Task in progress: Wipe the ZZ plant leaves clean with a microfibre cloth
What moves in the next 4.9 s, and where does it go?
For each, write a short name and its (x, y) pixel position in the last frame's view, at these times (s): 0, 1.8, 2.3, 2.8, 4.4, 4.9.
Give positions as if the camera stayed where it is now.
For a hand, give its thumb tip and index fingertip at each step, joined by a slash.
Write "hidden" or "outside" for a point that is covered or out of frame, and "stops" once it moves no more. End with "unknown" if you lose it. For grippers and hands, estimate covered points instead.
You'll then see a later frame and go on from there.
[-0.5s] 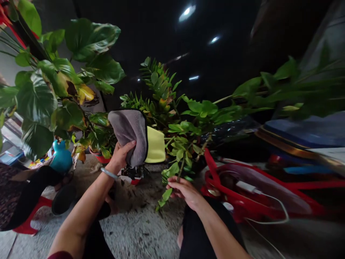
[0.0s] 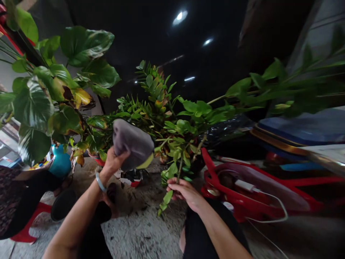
grey and yellow microfibre cloth: (133, 145) (117, 150) (114, 145) hidden hidden (125, 178)
left hand: (130, 152)/(126, 149) (118, 156)/(115, 151) (112, 151)/(109, 144) unknown

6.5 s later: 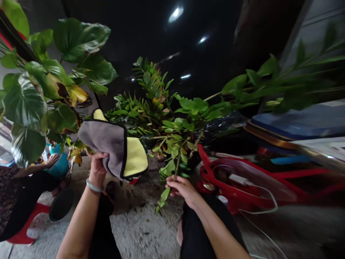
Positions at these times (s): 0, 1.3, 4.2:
grey and yellow microfibre cloth: (113, 147) (128, 149) hidden
left hand: (109, 155)/(106, 146) (125, 157)/(123, 148) unknown

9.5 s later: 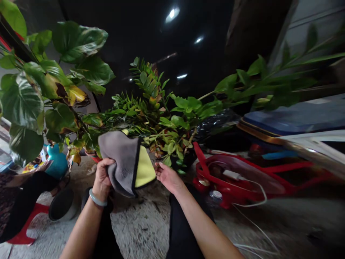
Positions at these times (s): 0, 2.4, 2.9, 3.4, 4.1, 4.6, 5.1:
grey and yellow microfibre cloth: hidden (127, 163) (122, 178) (135, 192) (144, 208) (137, 199) (130, 210)
right hand: (158, 163)/(156, 164) (160, 166)/(157, 163) (157, 171)/(160, 168) (149, 177)/(147, 179) (150, 206)/(152, 201) unknown

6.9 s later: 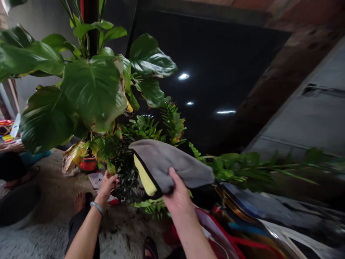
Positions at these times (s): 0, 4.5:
grey and yellow microfibre cloth: (164, 168) (139, 201)
right hand: (164, 171)/(163, 168) (141, 199)/(137, 198)

